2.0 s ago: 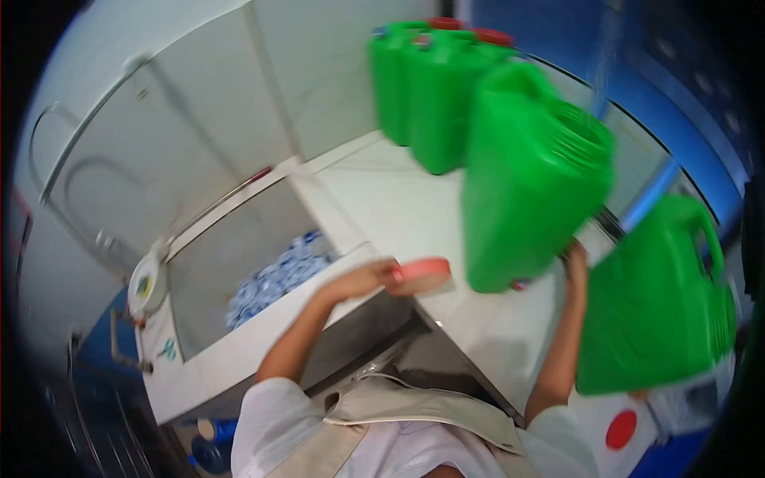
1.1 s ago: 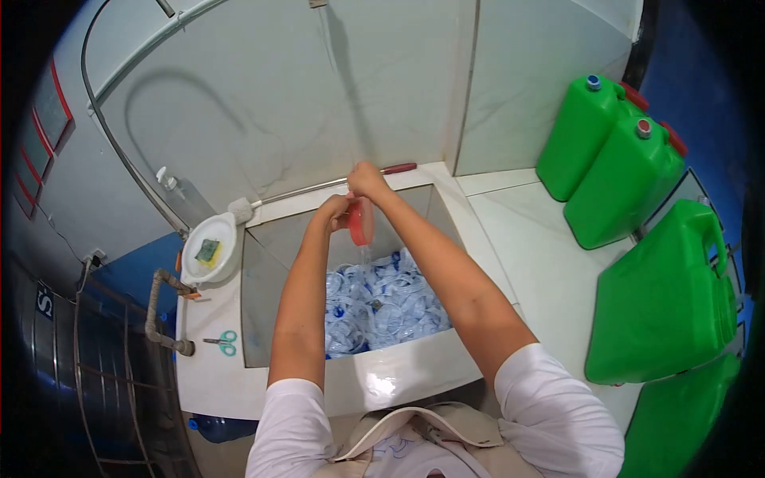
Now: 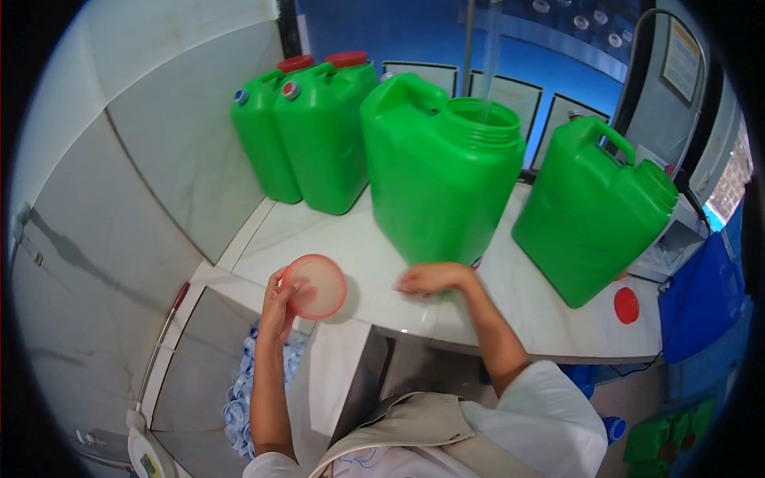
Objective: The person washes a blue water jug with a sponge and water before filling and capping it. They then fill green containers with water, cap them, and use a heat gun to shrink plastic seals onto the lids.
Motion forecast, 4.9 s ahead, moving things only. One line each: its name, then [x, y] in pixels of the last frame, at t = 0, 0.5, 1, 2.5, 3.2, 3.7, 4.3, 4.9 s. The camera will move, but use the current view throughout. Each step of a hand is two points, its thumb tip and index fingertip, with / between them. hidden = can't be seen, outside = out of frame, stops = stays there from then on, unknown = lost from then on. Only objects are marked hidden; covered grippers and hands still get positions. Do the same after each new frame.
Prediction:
orange-red translucent screw lid: [314, 287] [395, 235] [414, 231] [574, 281] [564, 288] [462, 301] [378, 206] [459, 113]
left hand: [301, 282]/[298, 273] [393, 235]/[394, 227] [408, 214]/[408, 216] [585, 286]/[556, 267] [574, 294]/[547, 273] [475, 315]/[437, 283] [375, 210]/[357, 195] [482, 119]/[417, 93]
right hand: [399, 284]/[400, 290] [474, 168]/[463, 167] [459, 171]/[449, 165] [603, 219]/[597, 216] [604, 303]/[598, 307] [477, 176]/[469, 177] [467, 171]/[462, 170] [471, 189]/[468, 193]

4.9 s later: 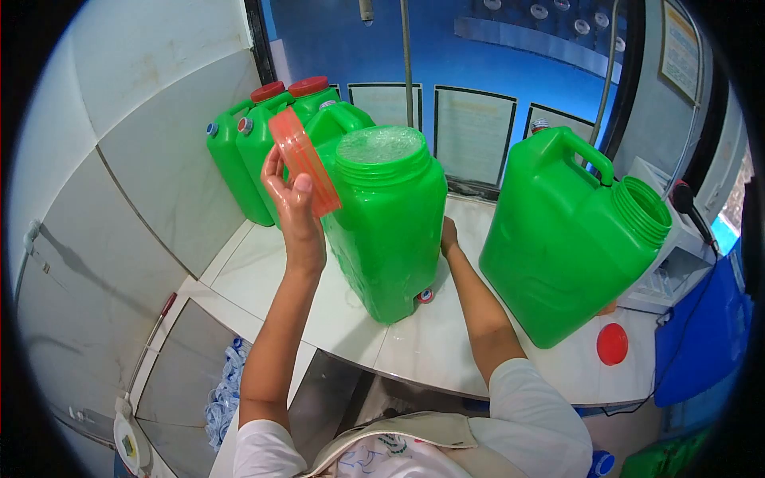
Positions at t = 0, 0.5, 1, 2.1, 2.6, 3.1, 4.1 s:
orange-red translucent screw lid: [305, 161] [310, 139] [314, 131] [400, 151] [368, 151] [389, 151] [379, 151]
left hand: [300, 172]/[280, 144] [300, 139]/[293, 120] [302, 129]/[301, 111] [397, 144]/[389, 129] [341, 129]/[351, 112] [354, 136]/[336, 125] [319, 115]/[332, 117]
right hand: [433, 216]/[430, 219] [419, 206]/[417, 204] [416, 207]/[413, 199] [400, 116]/[375, 120] [390, 139]/[408, 139] [412, 114]/[403, 114] [455, 252]/[443, 257]

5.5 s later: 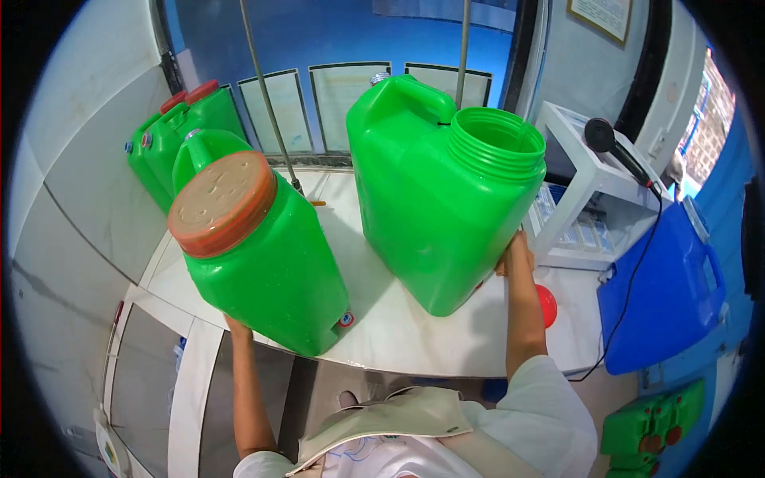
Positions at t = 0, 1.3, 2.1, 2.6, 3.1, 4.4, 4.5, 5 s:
printed white plastic shrink seal: hidden hidden hidden hidden [588, 220] [323, 320] [257, 305] [192, 233]
left hand: [233, 292]/[230, 279] [509, 320]/[510, 320] [537, 305]/[539, 302] [513, 309]/[514, 307] [532, 297]/[534, 296] [285, 320]/[292, 318] [209, 300]/[217, 295] [145, 232]/[153, 221]
right hand: [503, 215]/[494, 216] [558, 228]/[558, 219] [559, 215]/[558, 211] [561, 210]/[561, 206] [587, 220]/[590, 219] [336, 334]/[357, 287] [300, 317]/[324, 275] [274, 235]/[225, 193]

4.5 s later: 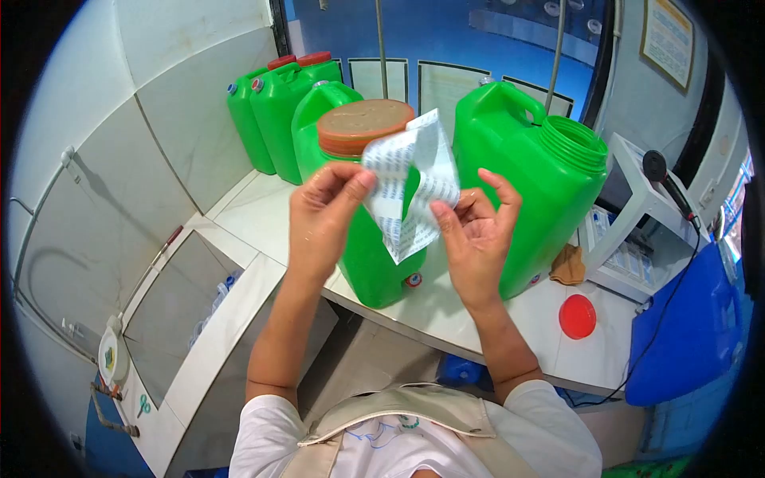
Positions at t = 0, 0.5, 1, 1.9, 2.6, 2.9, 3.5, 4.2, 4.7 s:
printed white plastic shrink seal: [410, 185] [364, 132] [365, 120] [368, 125] [359, 121] [365, 118] [362, 117] [366, 124] [364, 124]
left hand: [369, 173]/[373, 174] [304, 123]/[310, 120] [313, 115]/[313, 106] [330, 145]/[321, 111] [329, 149]/[315, 125] [317, 129]/[311, 115] [341, 125]/[315, 116] [348, 141]/[312, 118] [336, 139]/[331, 115]
right hand: [438, 204]/[470, 171] [430, 146]/[409, 105] [415, 121]/[411, 89] [399, 104]/[376, 80] [383, 98]/[346, 80] [413, 98]/[382, 86] [406, 65]/[411, 54] [423, 100]/[405, 99] [415, 97]/[397, 104]

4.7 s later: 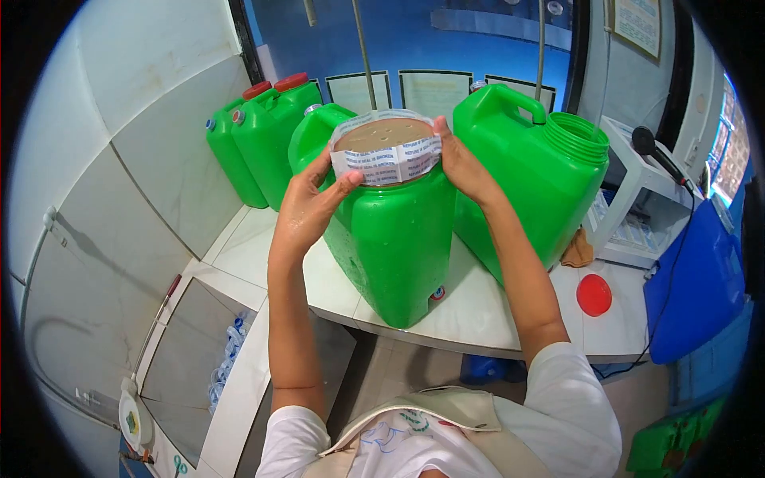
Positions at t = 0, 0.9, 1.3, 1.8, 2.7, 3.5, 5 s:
red and black heat gun: [653, 151] [653, 151] [653, 151] [653, 151] [653, 151] [661, 139] [588, 154]
left hand: [366, 169]/[347, 142] [374, 173]/[350, 159] [357, 175]/[353, 152] [306, 141]/[318, 131] [444, 205]/[399, 147] [544, 227]/[554, 195] [357, 183]/[331, 163]
right hand: [441, 116]/[410, 122] [436, 137]/[408, 115] [441, 151]/[422, 115] [435, 88]/[406, 100] [591, 219]/[573, 192] [666, 155]/[668, 151] [601, 193]/[582, 199]

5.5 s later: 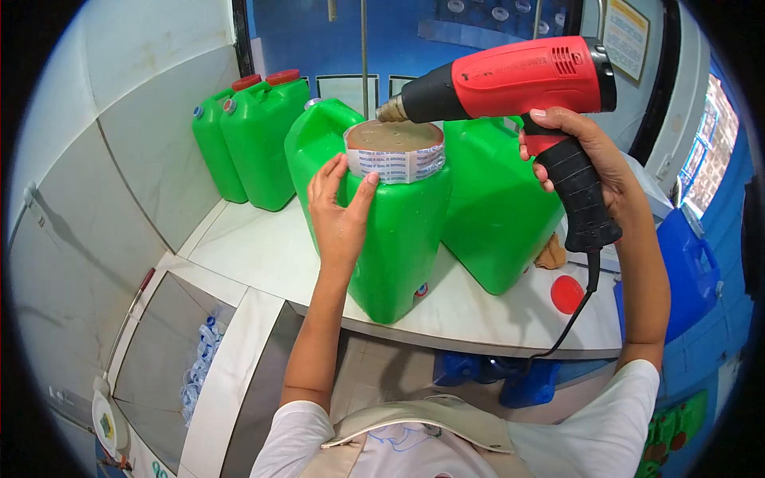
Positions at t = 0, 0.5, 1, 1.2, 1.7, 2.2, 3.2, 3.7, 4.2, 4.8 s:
red and black heat gun: [526, 98] [553, 103] [605, 170] [609, 165] [588, 147] [553, 281] [543, 307] [589, 172] [510, 68] [534, 241]
left hand: [376, 176]/[348, 157] [377, 177]/[348, 157] [376, 176]/[349, 155] [377, 176]/[349, 155] [375, 175]/[350, 154] [333, 185]/[322, 159] [325, 177]/[342, 146] [305, 175]/[321, 142] [246, 207]/[258, 169] unknown
right hand: [537, 111]/[530, 128] [580, 141]/[562, 162] [639, 219]/[609, 220] [634, 200]/[611, 207] [608, 170]/[591, 177] [538, 339]/[537, 302] [519, 356]/[522, 325] [601, 206]/[583, 209] [522, 79]/[523, 100] [525, 323]/[535, 266]

